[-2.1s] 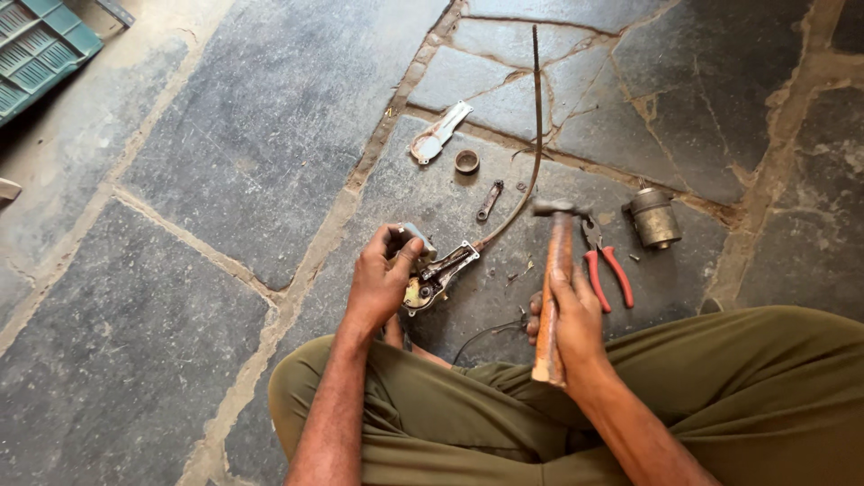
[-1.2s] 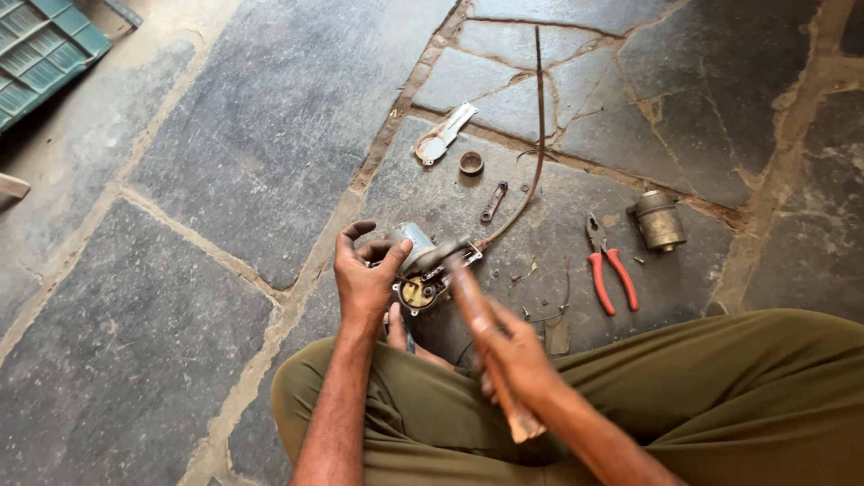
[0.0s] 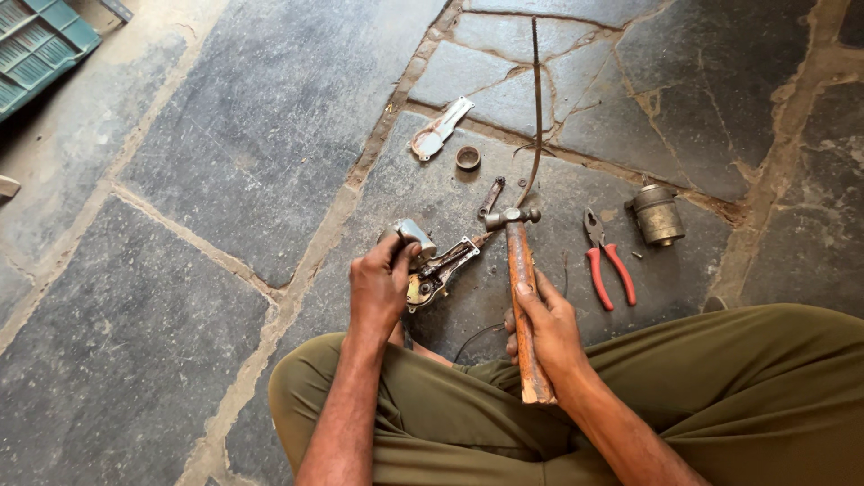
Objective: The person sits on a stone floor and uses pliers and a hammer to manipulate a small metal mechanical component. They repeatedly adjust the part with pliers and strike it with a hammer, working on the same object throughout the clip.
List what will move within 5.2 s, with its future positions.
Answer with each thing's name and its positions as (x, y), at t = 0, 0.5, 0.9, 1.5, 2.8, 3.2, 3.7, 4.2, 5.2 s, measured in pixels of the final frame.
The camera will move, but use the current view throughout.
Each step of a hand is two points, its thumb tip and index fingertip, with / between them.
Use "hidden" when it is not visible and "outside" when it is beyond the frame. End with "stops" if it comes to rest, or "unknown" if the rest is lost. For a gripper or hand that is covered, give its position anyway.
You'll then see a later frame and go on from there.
wooden-handled ball-peen hammer: (522, 283) (516, 284) (530, 278) (470, 324) (538, 276) (502, 301) (490, 303) (448, 336) (540, 268)
thin metal punch: (401, 238) (406, 238) (401, 239) hidden (385, 237) (378, 237) (377, 240) (377, 240) (383, 244)
left hand: (417, 248)/(415, 245) (420, 247)/(417, 243) (416, 247)/(412, 244) (407, 242)/(405, 238) (403, 246)/(401, 244) (397, 245)/(394, 243) (394, 245)/(390, 242) (390, 248)/(381, 248) (405, 249)/(404, 244)
right hand: (521, 288)/(520, 266) (507, 291)/(508, 270) (519, 282)/(517, 268) (475, 310)/(475, 281) (528, 276)/(528, 262) (500, 296)/(498, 279) (489, 303)/(490, 281) (446, 349)/(442, 314) (532, 272)/(529, 250)

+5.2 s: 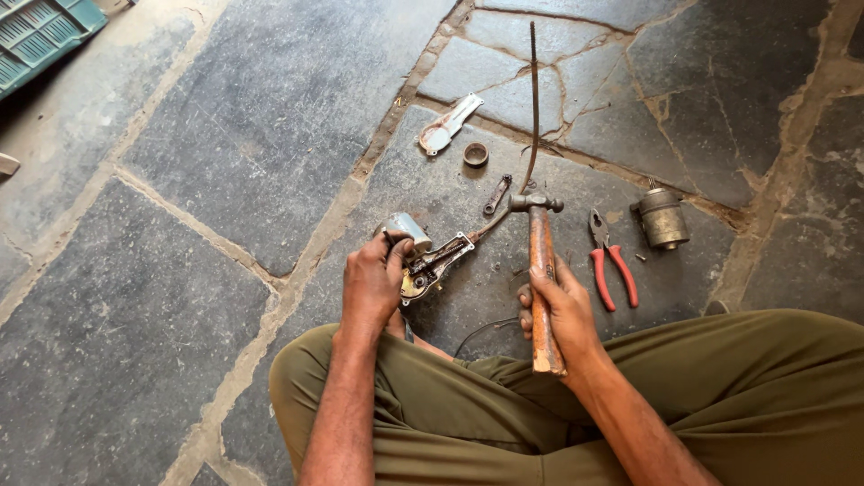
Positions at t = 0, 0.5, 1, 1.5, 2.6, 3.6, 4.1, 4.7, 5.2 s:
wooden-handled ball-peen hammer: (543, 267) (457, 315) (485, 307) (498, 295) (454, 296) (516, 280) (516, 269) (484, 288) (545, 255)
right hand: (534, 271)/(532, 250) (462, 323)/(460, 295) (472, 308)/(483, 288) (474, 290)/(483, 265) (435, 294)/(437, 248) (497, 274)/(518, 227) (491, 277)/(519, 249) (459, 291)/(473, 249) (522, 259)/(536, 237)

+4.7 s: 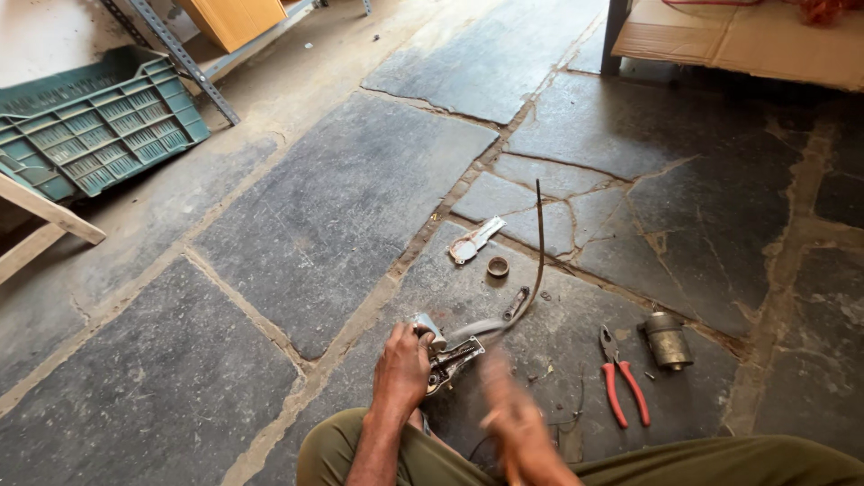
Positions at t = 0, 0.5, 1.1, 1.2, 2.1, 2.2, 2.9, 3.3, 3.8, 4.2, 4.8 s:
wooden-handled ball-peen hammer: (499, 392) (559, 365) (570, 357) (568, 361) (466, 409) (501, 398) (550, 364) (512, 381) (508, 385) (450, 413) (574, 367)
motor gearbox with long cable: (441, 360) (441, 358) (440, 358) (439, 358) (431, 358) (431, 361) (432, 357) stops
thin metal punch: hidden (414, 328) (417, 326) (415, 325) (404, 322) (406, 323) (400, 323) stops
left hand: (426, 336)/(423, 337) (426, 327)/(424, 333) (424, 333)/(422, 331) (423, 335)/(418, 329) (413, 332)/(403, 325) (414, 331)/(404, 324) (414, 332)/(404, 327) (406, 333)/(400, 335) (404, 334)/(399, 338) (403, 339)/(397, 339) (411, 325)/(407, 324)
right hand: (475, 391)/(490, 352) (537, 366)/(550, 346) (551, 361)/(552, 346) (551, 364)/(552, 348) (455, 436)/(457, 390) (482, 409)/(491, 372) (529, 371)/(548, 349) (499, 389)/(511, 359) (494, 397)/(507, 363) (444, 447)/(441, 397) (562, 370)/(564, 361)

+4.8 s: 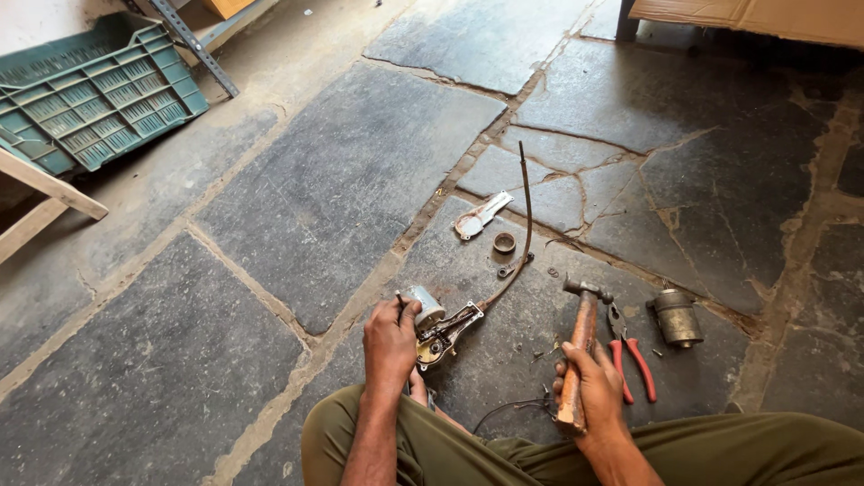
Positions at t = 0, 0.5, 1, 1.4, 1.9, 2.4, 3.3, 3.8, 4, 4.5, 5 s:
wooden-handled ball-peen hammer: (579, 344) (551, 337) (463, 323) (474, 311) (464, 321) (492, 331) (545, 346) (542, 345) (478, 380) (495, 367) (481, 379)
thin metal punch: (401, 301) (414, 300) (424, 307) (429, 311) (426, 307) (425, 306) (416, 292) (405, 297) (404, 295) (401, 293) (397, 296)
left hand: (415, 302)/(411, 301) (427, 311)/(426, 314) (436, 323)/(432, 321) (440, 324)/(438, 324) (441, 324)/(437, 323) (440, 317)/(439, 314) (428, 293)/(420, 302) (423, 286)/(420, 302) (419, 288)/(416, 306) (411, 283)/(414, 304) (406, 280)/(410, 305)
right hand: (567, 347)/(569, 338) (535, 352)/(557, 321) (482, 377)/(474, 303) (489, 359)/(492, 286) (488, 378)/(479, 303) (498, 376)/(513, 326) (541, 347)/(535, 339) (539, 346)/(542, 332) (476, 384)/(477, 366) (490, 369)/(492, 360) (493, 371)/(496, 351)

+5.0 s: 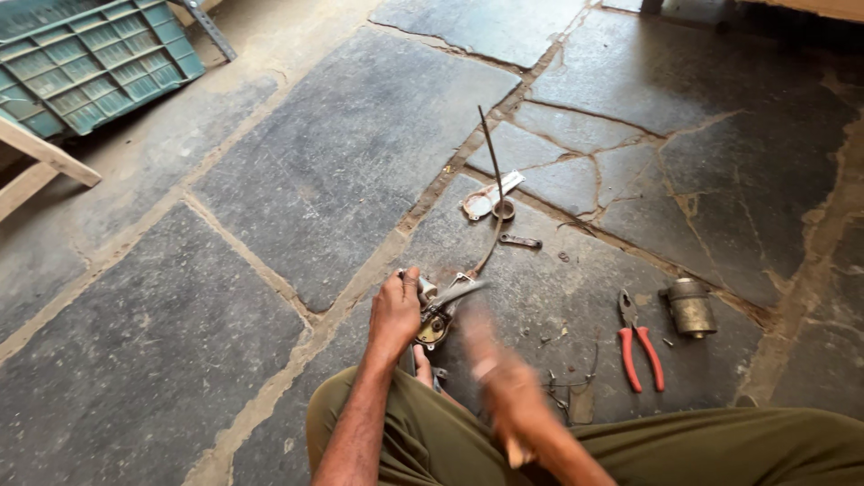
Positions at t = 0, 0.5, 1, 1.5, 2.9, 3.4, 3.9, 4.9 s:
wooden-handled ball-peen hammer: (483, 362) (466, 364) (577, 320) (603, 322) (563, 333) (563, 328) (563, 336) (495, 302)
motor gearbox with long cable: (435, 316) (432, 313) (430, 311) (468, 298) (454, 314) stops
thin metal punch: (401, 275) (396, 276) (395, 257) (438, 254) (436, 266) (410, 260) (422, 273) (436, 289)
left hand: (411, 260)/(414, 285) (407, 258)/(411, 281) (412, 258)/(399, 272) (464, 255)/(459, 262) (446, 269)/(449, 271) (425, 260)/(430, 257) (436, 274)/(437, 272) (445, 295)/(448, 294)
right hand: (496, 354)/(499, 334) (465, 376)/(465, 355) (576, 324)/(568, 315) (601, 318)/(590, 320) (558, 337)/(558, 328) (564, 332)/(559, 319) (564, 340)/(555, 331) (494, 365)/(519, 287)

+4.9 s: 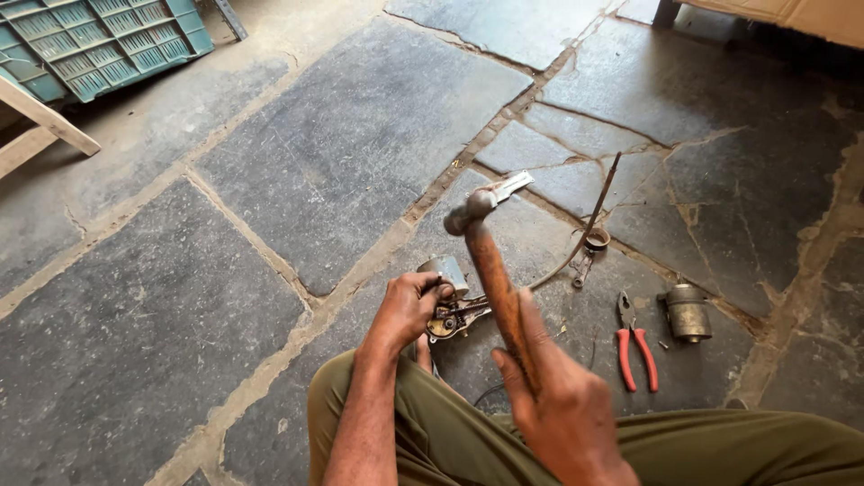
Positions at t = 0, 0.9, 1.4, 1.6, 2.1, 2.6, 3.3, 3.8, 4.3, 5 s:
wooden-handled ball-peen hammer: (501, 294) (478, 308) (560, 351) (473, 358) (469, 363) (466, 360) (500, 353) (491, 354) (481, 350) (517, 336)
thin metal punch: (437, 281) (439, 272) (440, 267) (428, 265) (420, 267) (417, 265) (419, 266) (408, 262) (389, 267) (405, 279)
left hand: (446, 288)/(449, 287) (442, 287)/(447, 284) (447, 269)/(445, 270) (443, 266)/(438, 273) (436, 265)/(433, 281) (434, 263)/(433, 285) (435, 258)/(430, 265) (432, 254)/(416, 251) (414, 249)/(405, 251) (435, 285)/(424, 280)
right hand: (496, 355)/(526, 280) (488, 372)/(500, 304) (554, 349)/(550, 348) (471, 376)/(466, 357) (468, 375)/(463, 360) (463, 378)/(462, 355) (500, 358)/(495, 341) (488, 358)/(492, 339) (478, 362)/(483, 340) (508, 346)/(510, 327)

